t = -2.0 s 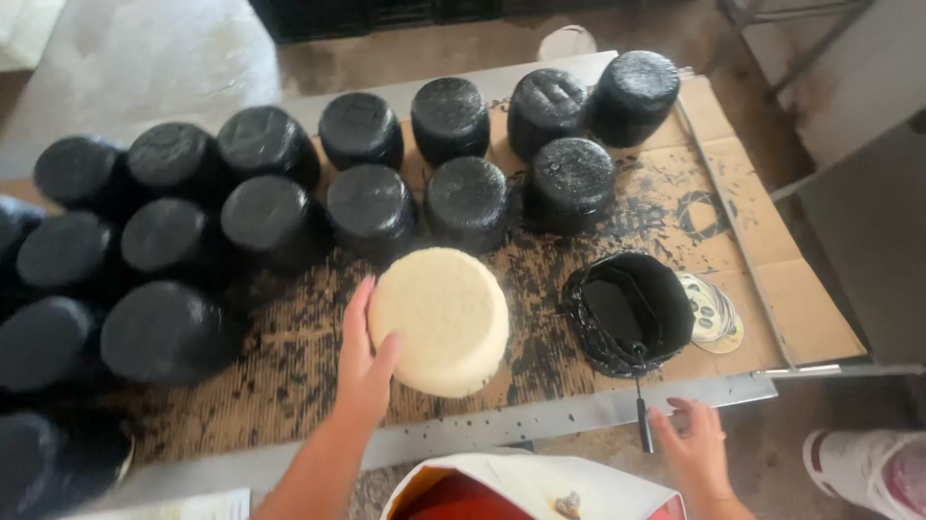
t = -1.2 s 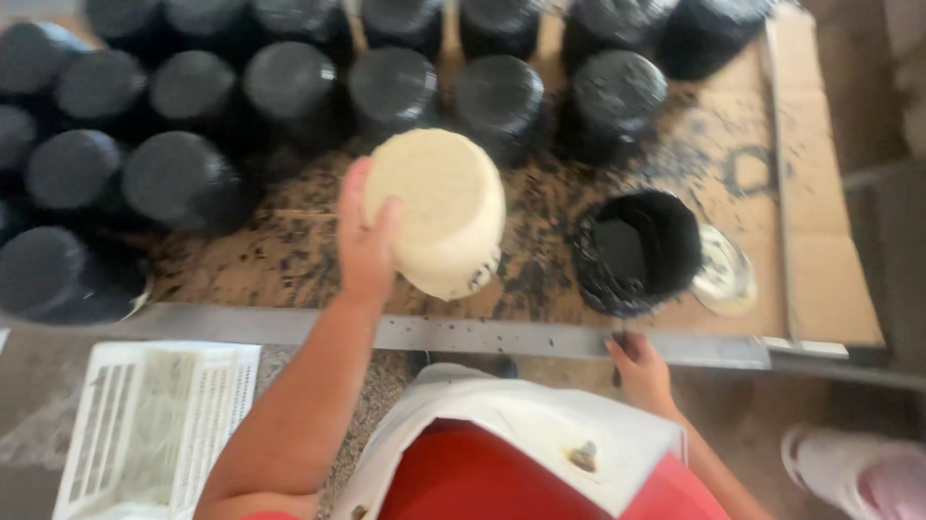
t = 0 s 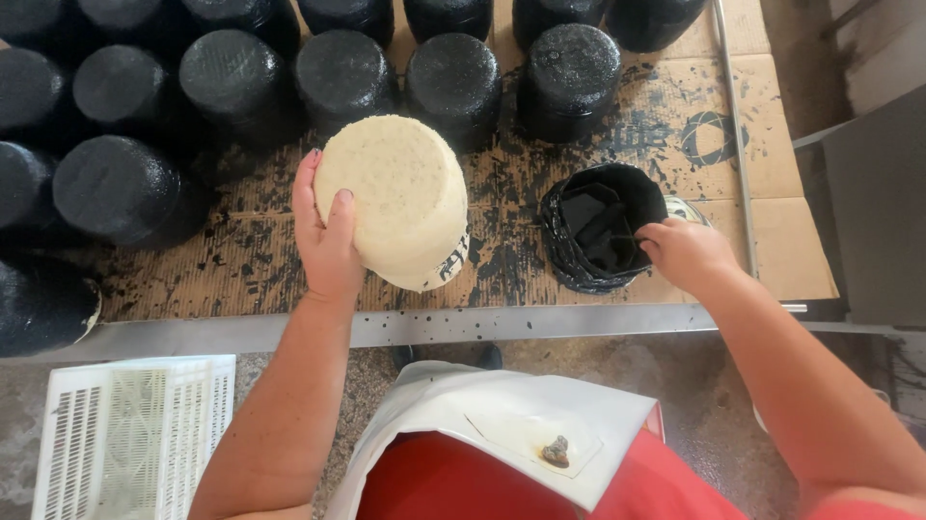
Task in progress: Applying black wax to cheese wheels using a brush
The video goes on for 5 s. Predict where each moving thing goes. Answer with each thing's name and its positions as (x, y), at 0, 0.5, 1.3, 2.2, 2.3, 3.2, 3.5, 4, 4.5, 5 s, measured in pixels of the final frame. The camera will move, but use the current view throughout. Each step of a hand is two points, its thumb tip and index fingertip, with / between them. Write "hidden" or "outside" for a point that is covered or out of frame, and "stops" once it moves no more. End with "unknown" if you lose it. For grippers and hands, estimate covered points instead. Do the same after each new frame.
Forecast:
small black paint roller: (613, 238) (617, 232) (611, 234) (624, 232) (627, 227) (465, 184) (347, 173) (357, 180) (393, 164) (419, 151)
left hand: (341, 193)/(316, 157) (340, 192)/(315, 157) (340, 195)/(317, 161) (339, 199)/(313, 165) (343, 199)/(315, 164) (366, 295)/(306, 214) (341, 317)/(295, 243) (322, 311)/(294, 243) (323, 300)/(302, 237) (311, 296)/(286, 227)
right hand: (644, 245)/(644, 236) (654, 237)/(649, 229) (630, 242)/(635, 237) (657, 254)/(653, 244) (661, 246)/(656, 236) (540, 215)/(527, 191) (406, 180)/(417, 176) (407, 190)/(419, 187) (450, 165)/(463, 157) (489, 158)/(513, 155)

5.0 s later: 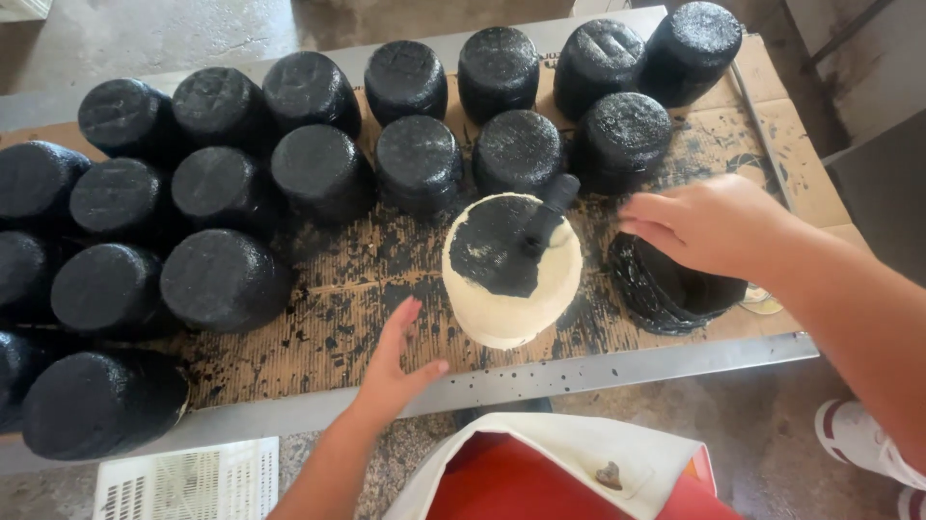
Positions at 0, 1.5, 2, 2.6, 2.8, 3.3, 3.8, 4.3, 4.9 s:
pale cheese wheel: (511, 267) (500, 273) (461, 267) (487, 278) (484, 277) (497, 277) (506, 272) stops
small black paint roller: (553, 222) (584, 245) (575, 250) (585, 280) (583, 264) (585, 243) (581, 252) (557, 263) (533, 266)
left hand: (447, 365)/(410, 300) (495, 344)/(442, 247) (430, 342)/(399, 253) (493, 358)/(430, 271) (484, 362)/(425, 278) (511, 347)/(442, 255) (518, 340)/(451, 247) (508, 345)/(434, 254) (511, 349)/(436, 258)
right hand: (630, 224)/(649, 219) (617, 292)/(609, 290) (610, 295)/(601, 293) (620, 325)/(612, 323) (617, 304)/(605, 304) (621, 291)/(612, 287) (639, 307)/(620, 289) (667, 298)/(625, 294) (598, 289)/(601, 276)

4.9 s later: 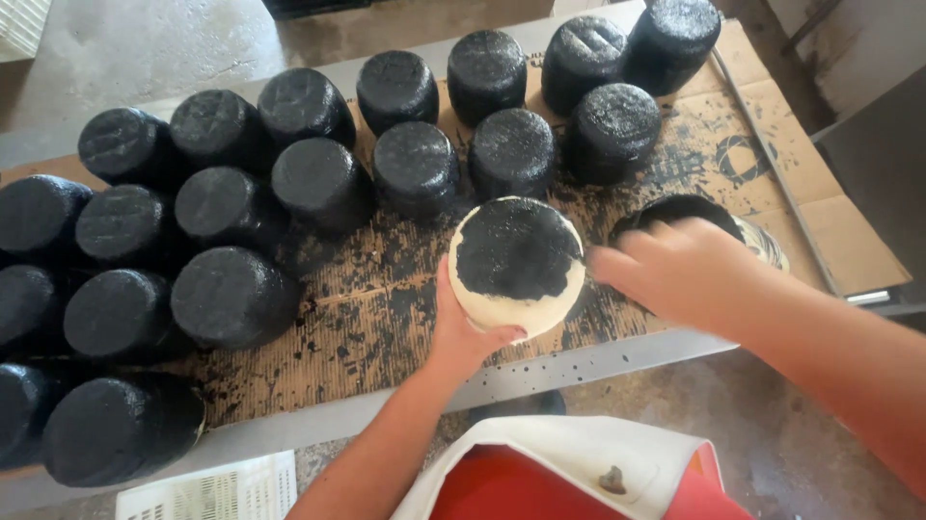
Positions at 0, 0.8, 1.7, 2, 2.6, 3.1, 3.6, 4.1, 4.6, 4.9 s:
pale cheese wheel: (517, 267) (517, 266) (514, 266) (514, 264) (500, 273) (479, 271) (474, 275) (469, 280) (487, 287) (528, 274)
small black paint roller: (541, 257) (566, 212) (586, 240) (583, 245) (592, 264) (595, 249) (582, 257) (569, 254) (581, 296) (572, 239)
left hand: (525, 340)/(444, 258) (519, 349)/(453, 259) (518, 343)/(446, 259) (521, 346)/(446, 260) (480, 348)/(440, 252) (458, 359)/(425, 265) (454, 356)/(429, 279) (454, 359)/(422, 286) (492, 364)/(439, 301) (552, 341)/(478, 289)
right hand: (607, 274)/(608, 261) (622, 253)/(617, 245) (637, 293)/(617, 278) (632, 306)/(616, 284) (641, 315)/(625, 309) (633, 296)/(618, 296) (617, 294)/(604, 295) (599, 285)/(591, 290) (623, 318)/(624, 342) (600, 267)/(601, 293)

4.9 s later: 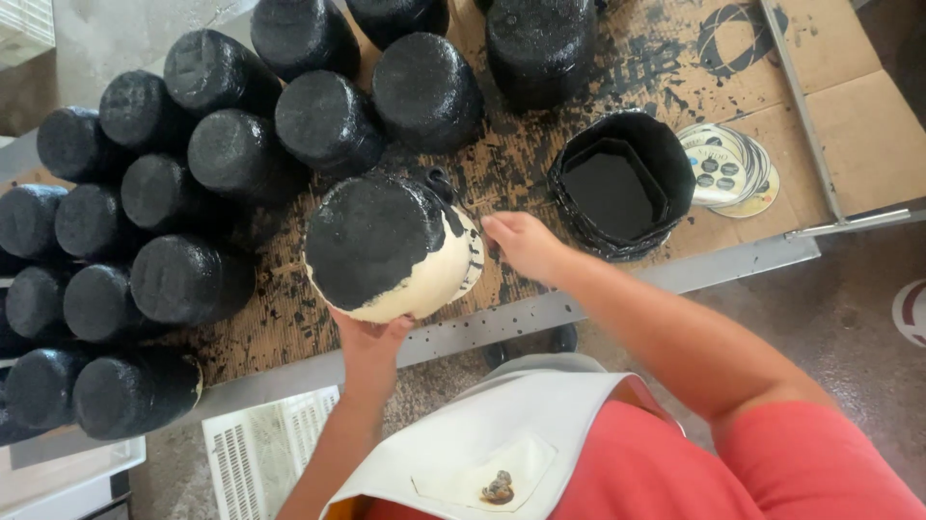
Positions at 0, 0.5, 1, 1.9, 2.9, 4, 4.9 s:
pale cheese wheel: (386, 247) (380, 247) (382, 241) (376, 243) (384, 239) (384, 233) (372, 229)
small black paint roller: (450, 196) (451, 200) (482, 256) (466, 250) (457, 282) (474, 261) (460, 208)
left hand: (415, 316)/(329, 271) (416, 312)/(326, 269) (420, 305)/(329, 276) (419, 306)/(315, 268) (405, 316)/(328, 272) (379, 322)/(314, 267) (346, 287)/(323, 278)
right hand: (485, 224)/(490, 253) (482, 234)/(484, 262) (522, 290)/(519, 313) (511, 292)/(520, 318) (506, 335)/(530, 353) (504, 298)/(511, 329) (486, 243)/(489, 270)

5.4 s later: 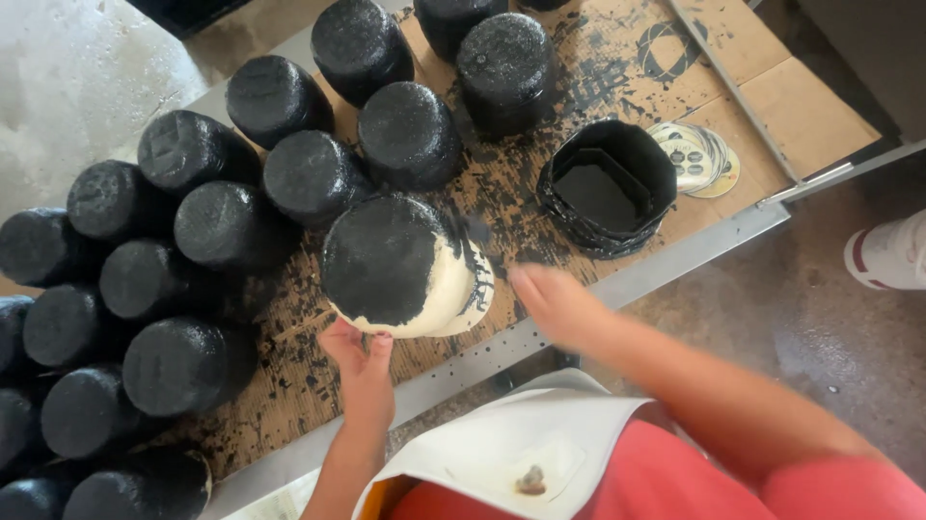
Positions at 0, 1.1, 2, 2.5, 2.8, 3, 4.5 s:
small black paint roller: (482, 240) (457, 265) (473, 280) (487, 266) (482, 244) (489, 274) (470, 269)
left hand: (382, 337)/(355, 323) (397, 333)/(352, 313) (401, 341)/(352, 311) (391, 340)/(355, 315) (390, 338)/(349, 315) (387, 338)/(349, 317) (397, 332)/(352, 306)
right hand: (518, 278)/(516, 298) (527, 308)/(543, 316) (513, 331)/(513, 353) (514, 313)/(512, 342) (504, 285)/(505, 314) (512, 318)/(512, 352) (502, 324)/(526, 341)

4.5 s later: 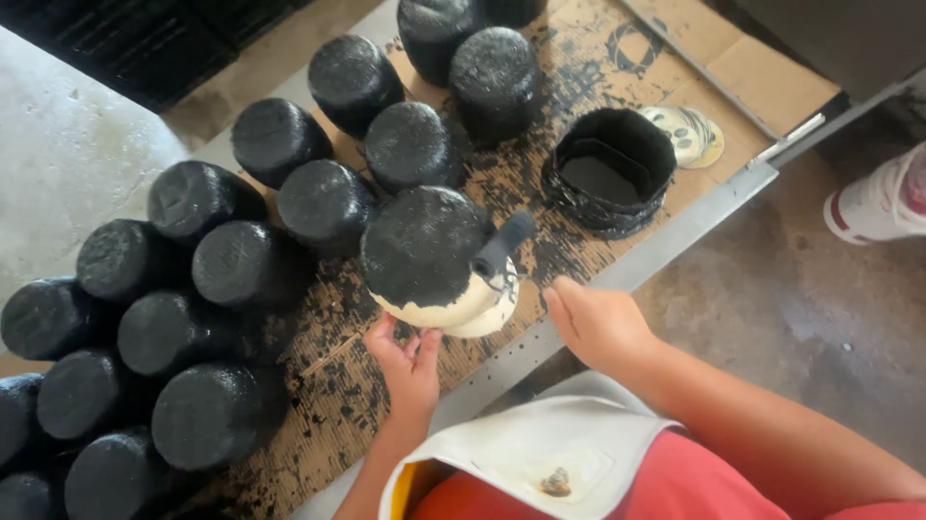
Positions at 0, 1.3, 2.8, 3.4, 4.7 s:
small black paint roller: (505, 253) (456, 196) (515, 258) (510, 223) (492, 223)
left hand: (439, 331)/(389, 314) (464, 337)/(412, 333) (465, 323)/(423, 334) (475, 319)/(432, 326) (477, 356)/(428, 334)
right hand: (546, 299)/(570, 313) (495, 206)/(522, 221) (564, 273)/(583, 295) (544, 231)/(551, 265) (547, 252)/(572, 263)

